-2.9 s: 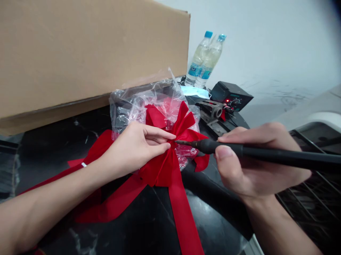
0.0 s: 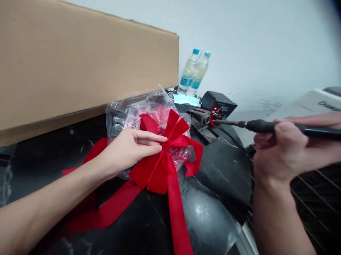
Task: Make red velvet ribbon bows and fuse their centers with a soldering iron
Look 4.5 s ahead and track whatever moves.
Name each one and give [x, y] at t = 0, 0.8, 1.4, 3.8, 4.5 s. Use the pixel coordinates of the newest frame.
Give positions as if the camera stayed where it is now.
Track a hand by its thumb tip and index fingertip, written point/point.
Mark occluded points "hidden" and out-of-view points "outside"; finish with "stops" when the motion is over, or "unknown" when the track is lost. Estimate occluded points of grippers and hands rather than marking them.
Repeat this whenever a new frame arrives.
black soldering iron: [272, 127] [213, 120] [216, 121] hidden [208, 120]
red velvet bow: [165, 147] [166, 144] [175, 149] hidden hidden
red velvet bow with silver tie: [86, 164] [86, 164] [86, 164] [58, 156] hidden
left hand: [166, 147]/[167, 140] [165, 145]/[167, 139] [174, 154]/[173, 145] outside unknown
right hand: [277, 122]/[286, 126] [213, 120]/[216, 120] [212, 122]/[214, 125] outside/[50, 162] [147, 149]/[151, 143]

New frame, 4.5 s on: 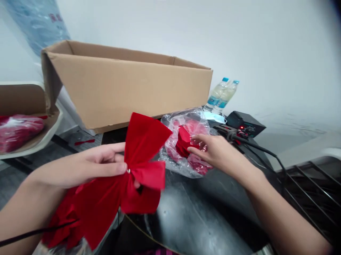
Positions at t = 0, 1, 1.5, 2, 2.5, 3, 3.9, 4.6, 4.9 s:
red velvet bow with silver tie: hidden [183, 175] [183, 175] [183, 175] [183, 175] [183, 175] [183, 175] [179, 188] [180, 180]
short red velvet strip: [183, 145] [193, 140] [193, 138] [197, 140] [196, 141] [196, 147] [193, 152] [201, 149] [211, 144]
right hand: [189, 151]/[190, 148] [196, 149]/[197, 129] [202, 143]/[199, 139] [200, 142]/[202, 139] [199, 143]/[196, 137] [195, 149]/[192, 147] [197, 156]/[195, 159] [202, 152]/[202, 155] [212, 149]/[211, 152]

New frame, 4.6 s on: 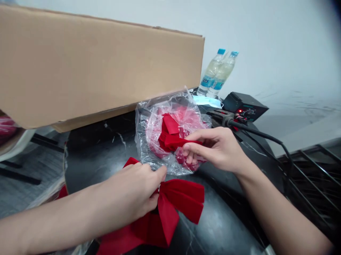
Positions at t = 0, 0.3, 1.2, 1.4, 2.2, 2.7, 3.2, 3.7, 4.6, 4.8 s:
red velvet bow with silver tie: [160, 191] [159, 183] [156, 147] [158, 138] [161, 130] [169, 136] [169, 133] stops
short red velvet strip: [182, 142] [192, 136] [190, 150] [189, 143] [177, 137] [169, 133] [168, 129] stops
right hand: [183, 147]/[184, 151] [193, 143]/[193, 148] [192, 154]/[189, 154] [191, 149]/[189, 150] unknown

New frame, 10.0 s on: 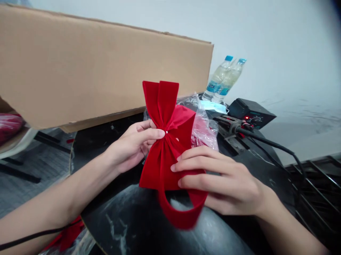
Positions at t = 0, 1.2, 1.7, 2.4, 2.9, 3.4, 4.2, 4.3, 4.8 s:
red velvet bow with silver tie: [166, 134] [177, 150] [179, 156] [178, 165] [176, 160] [176, 152] [175, 153] [175, 155] [174, 159]
left hand: [169, 135]/[163, 133] [180, 148]/[168, 149] [184, 158]/[171, 140] [181, 167]/[168, 146] [178, 162]/[166, 145] [177, 150]/[164, 136] [179, 153]/[163, 138] [179, 154]/[163, 140] [178, 163]/[164, 142]
right hand: [193, 185]/[181, 189] [202, 161]/[186, 157] [196, 171]/[190, 169] [186, 173]/[183, 168] [183, 170]/[179, 162] [189, 164]/[187, 163] [192, 166]/[184, 164] [193, 166]/[183, 163] [183, 164]/[176, 164]

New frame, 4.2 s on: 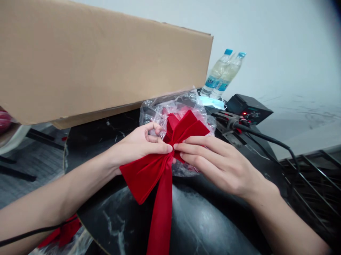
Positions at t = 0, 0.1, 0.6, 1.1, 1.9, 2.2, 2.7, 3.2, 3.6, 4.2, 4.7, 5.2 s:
red velvet bow with silver tie: [173, 149] [173, 151] [172, 155] [171, 155] [174, 160] [177, 161] [177, 164] [178, 150] [177, 146] [175, 146] [174, 140] [162, 127]
short red velvet strip: hidden hidden hidden hidden hidden hidden hidden [180, 150] [179, 146] [178, 146] [176, 140] [164, 128]
left hand: [177, 148]/[161, 134] [177, 150]/[161, 136] [175, 159]/[161, 138] [175, 156]/[162, 138] [176, 171]/[171, 143] [177, 169]/[173, 144] [183, 175]/[175, 147] [179, 158]/[172, 134] [177, 151]/[173, 140] [180, 143]/[172, 130] [174, 142]/[163, 120] [165, 122]/[152, 110]
right hand: [191, 162]/[182, 160] [191, 161]/[181, 158] [181, 160]/[174, 160] [184, 160]/[175, 162] [181, 159]/[178, 162] [184, 162]/[175, 158] [186, 162]/[178, 163] [193, 158]/[190, 150] [190, 151]/[189, 149] [192, 153]/[190, 157] [182, 152]/[176, 151] [182, 203]/[181, 206]

